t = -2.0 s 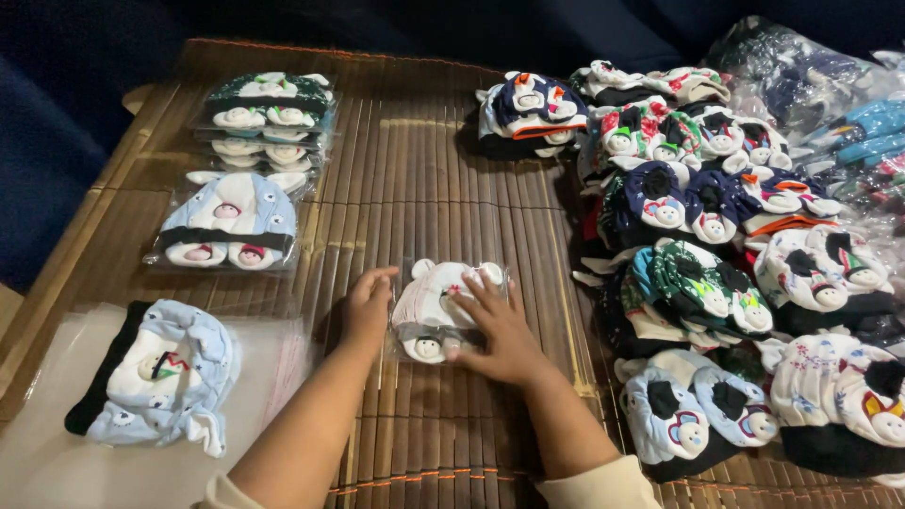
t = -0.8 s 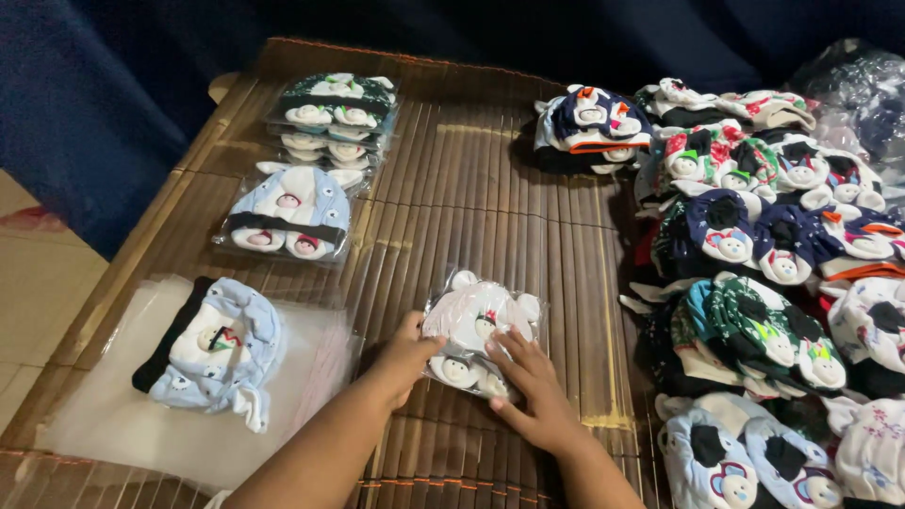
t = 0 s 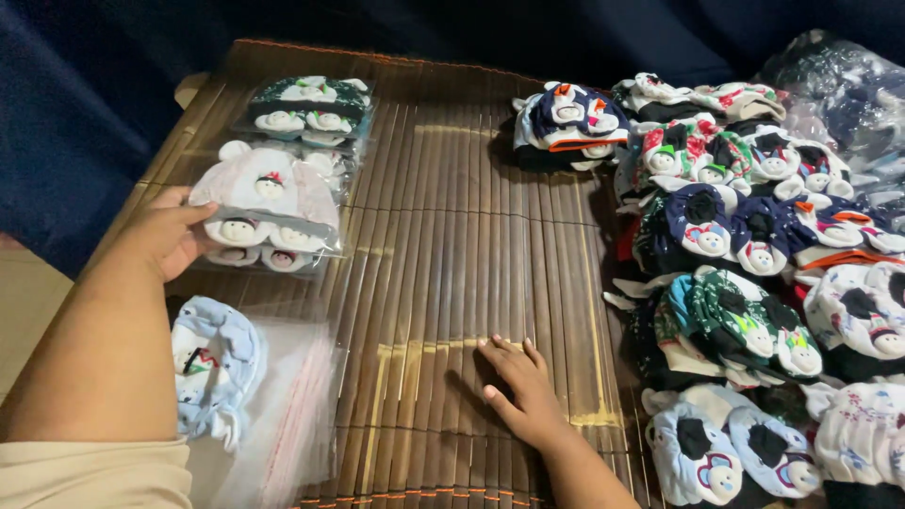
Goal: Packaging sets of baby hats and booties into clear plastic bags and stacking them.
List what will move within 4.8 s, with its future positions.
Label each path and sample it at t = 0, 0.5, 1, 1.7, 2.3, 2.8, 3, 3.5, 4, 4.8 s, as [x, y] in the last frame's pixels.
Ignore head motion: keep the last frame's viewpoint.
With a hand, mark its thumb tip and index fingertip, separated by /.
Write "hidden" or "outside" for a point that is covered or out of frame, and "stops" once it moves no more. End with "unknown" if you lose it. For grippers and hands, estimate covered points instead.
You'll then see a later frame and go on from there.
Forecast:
bagged pale pink hat and booties set: [267, 201] [262, 220] [254, 221] stops
light blue baby hat with black brim: [721, 424] [721, 424] [721, 424] [721, 424] [721, 424] [721, 424] [739, 445] [737, 432] [512, 307] [461, 311]
light blue baby bootie: [700, 455] [700, 455] [700, 455] [700, 455] [700, 455] [699, 447] [701, 445] [695, 433] [484, 317] [439, 311]
light blue baby bootie: [775, 452] [775, 452] [775, 452] [775, 452] [775, 452] [769, 444] [766, 428] [772, 439] [536, 337] [489, 323]
left hand: [210, 206]/[212, 191] [198, 216]/[177, 196] [320, 219]/[292, 184] [441, 259]/[426, 219] [628, 391]/[618, 407] [674, 444]/[651, 427] [677, 448]/[659, 422] [666, 420]/[658, 388] [486, 321]/[465, 277] [456, 345]/[450, 298]
right hand: [485, 389]/[480, 346] [482, 391]/[479, 346] [475, 397]/[478, 347] [490, 383]/[489, 358] [771, 416]/[779, 395] [745, 428]/[767, 425] [747, 437]/[774, 420] [748, 445]/[784, 429] [539, 319]/[559, 307] [482, 366]/[482, 309]

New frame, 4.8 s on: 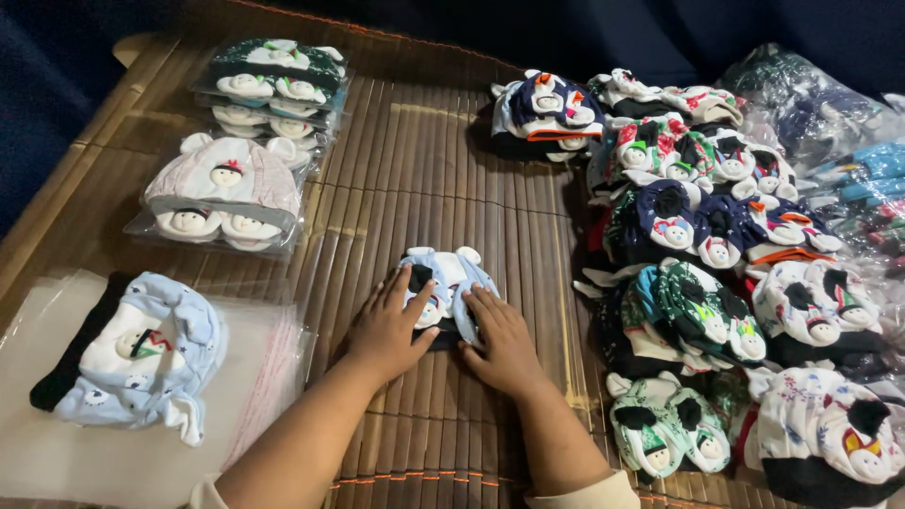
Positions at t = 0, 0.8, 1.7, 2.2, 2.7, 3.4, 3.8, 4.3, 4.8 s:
light blue baby hat with black brim: [444, 294] [450, 299] [450, 299] [450, 299] [450, 299] [465, 291] [457, 290] stops
light blue baby bootie: [421, 294] [342, 244] [350, 276] stops
light blue baby bootie: [474, 307] [530, 294] [531, 297] [549, 298] [584, 321] [467, 315] [456, 321] [474, 328] [492, 334]
left hand: [435, 328]/[432, 282] [332, 266]/[334, 253] [448, 341]/[458, 300] [445, 321]/[444, 311] [443, 319]/[441, 311] [446, 275]/[445, 268] [449, 275]/[448, 268] [452, 295]/[454, 297] [430, 307]/[446, 290]
right hand: [461, 349]/[464, 293] [534, 305]/[540, 281] [515, 324]/[526, 288] [552, 316]/[555, 297] [597, 314]/[598, 314] [466, 336]/[447, 306] [459, 329]/[447, 300] [478, 336]/[481, 322] [496, 333]/[492, 307]

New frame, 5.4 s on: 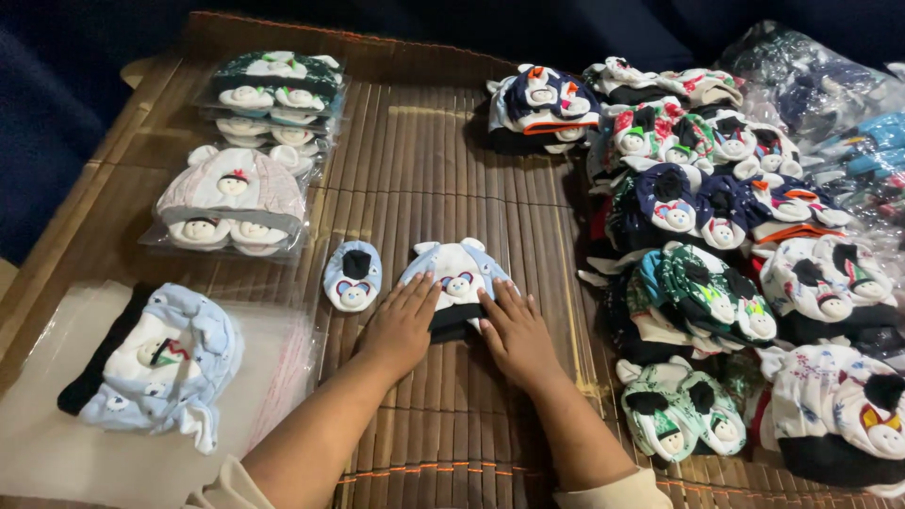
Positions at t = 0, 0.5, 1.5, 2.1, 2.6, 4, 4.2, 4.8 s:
light blue baby bootie: [353, 276] [355, 274] [450, 257] [547, 286] [446, 314] hidden [436, 326] [436, 326]
left hand: [422, 323]/[440, 283] [438, 305]/[448, 283] [431, 326]/[432, 288] [443, 317]/[436, 302] [421, 314]/[420, 308] [434, 308]/[427, 299] [432, 312]/[430, 297] [423, 312]/[424, 296]
right hand: [482, 324]/[478, 291] [348, 332]/[343, 268] [445, 293]/[461, 252] [567, 289]/[569, 270] [451, 344]/[443, 306] [424, 362]/[421, 332] [465, 342]/[454, 320] [512, 318]/[510, 304]

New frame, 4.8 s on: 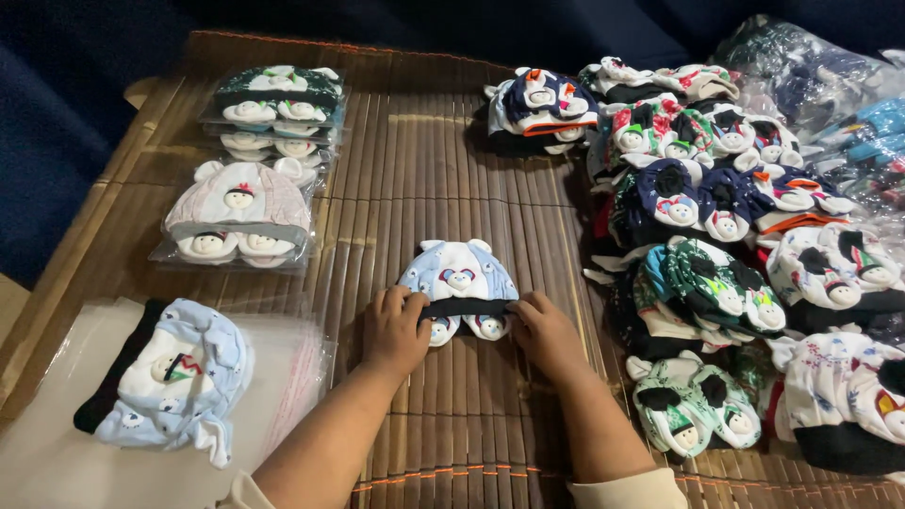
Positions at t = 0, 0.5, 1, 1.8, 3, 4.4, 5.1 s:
clear plastic bag: hidden hidden hidden hidden hidden [200, 416] [339, 381]
left hand: [426, 320]/[425, 304] [421, 317]/[425, 304] [430, 325]/[424, 310] [436, 316]/[420, 274] [261, 418]/[258, 372] [264, 403]/[251, 363] [283, 410]/[255, 361]
right hand: [515, 324]/[512, 309] [517, 326]/[519, 317] [512, 328]/[520, 317] [453, 313]/[465, 270] [453, 317]/[471, 275] [307, 364]/[288, 373] [431, 351]/[413, 359]

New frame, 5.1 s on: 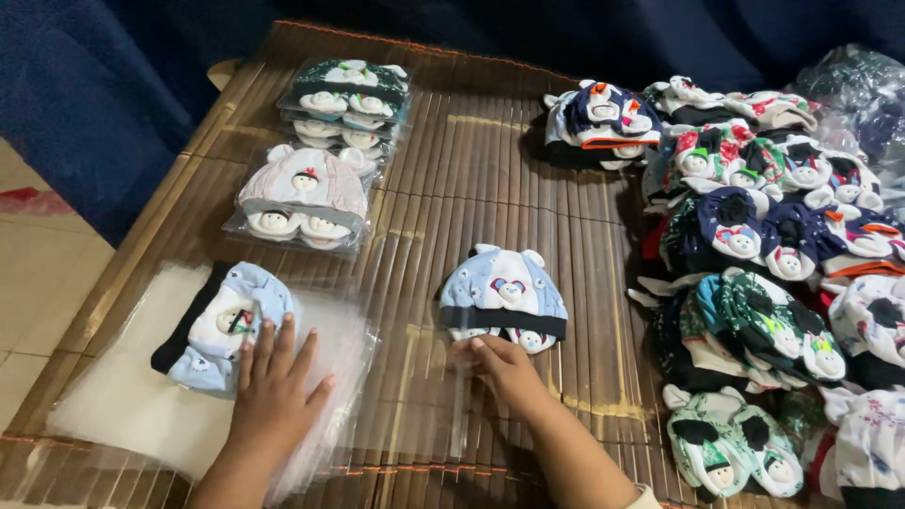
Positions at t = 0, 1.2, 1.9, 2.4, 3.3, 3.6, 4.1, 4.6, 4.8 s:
light blue baby hat with black brim: [505, 293] [522, 303] [585, 319] [579, 314] [558, 303] [557, 300] [591, 291] stops
light blue baby bootie: [472, 335] [490, 350] [560, 373] [565, 370] hidden hidden hidden hidden hidden
light blue baby bootie: [532, 339] [550, 352] [620, 361] hidden hidden hidden hidden hidden hidden
clear plastic bag: [385, 361] [417, 333] [441, 324] [447, 305] [443, 285] [453, 284] [478, 283] [487, 271] [480, 275]
left hand: [330, 381]/[310, 331] [437, 377]/[450, 315] [458, 350]/[477, 329] [500, 360]/[488, 313] [493, 366]/[495, 321] [495, 366]/[500, 316] [502, 361]/[511, 311] [505, 352]/[513, 306] [500, 363]/[499, 318]
right hand: [476, 344]/[456, 350] [560, 318]/[576, 307] [613, 313]/[637, 301] [599, 326]/[634, 301] [541, 358]/[529, 334] [539, 359]/[536, 329] [589, 338]/[578, 308] [583, 332]/[576, 304] [571, 336]/[578, 306]

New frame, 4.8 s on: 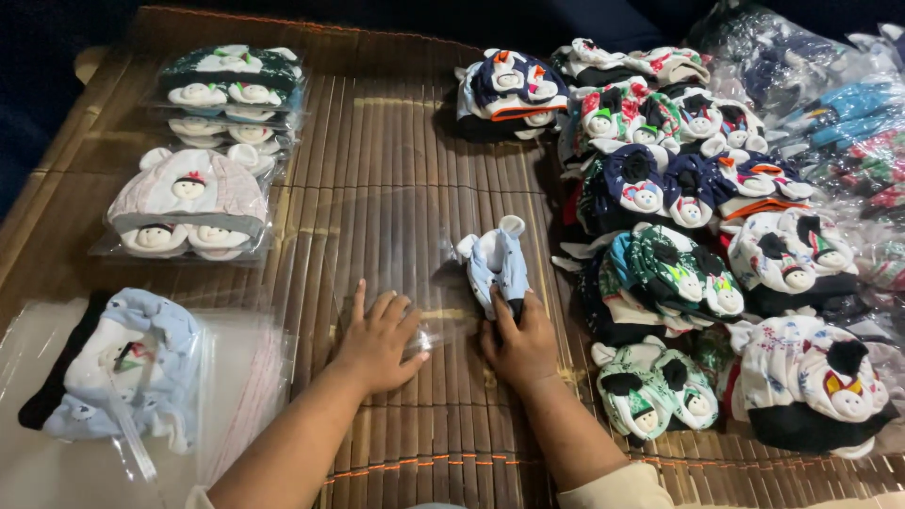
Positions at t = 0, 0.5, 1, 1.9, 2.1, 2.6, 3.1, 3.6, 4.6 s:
light blue baby hat with black brim: [495, 270] [499, 270] [497, 270] [434, 324] [431, 323] [435, 308] [428, 302] [433, 288] [417, 274]
clear plastic bag: [393, 269] [397, 258] [382, 247] [373, 253] [373, 252] [388, 254] [388, 268] [409, 271] [414, 283]
left hand: [425, 355]/[418, 311] [404, 328]/[406, 316] [390, 312]/[388, 304] [384, 309]/[384, 301] [387, 312]/[388, 298] [398, 319]/[402, 305] [418, 328]/[422, 313] [448, 332]/[440, 304] [491, 357]/[498, 317]
right hand: [487, 319]/[488, 289] [493, 320]/[495, 287] [499, 321]/[498, 288] [468, 370]/[456, 323] [466, 373]/[451, 323] [464, 359]/[464, 313] [453, 361]/[466, 314] [450, 344]/[467, 304] [465, 331]/[474, 299]

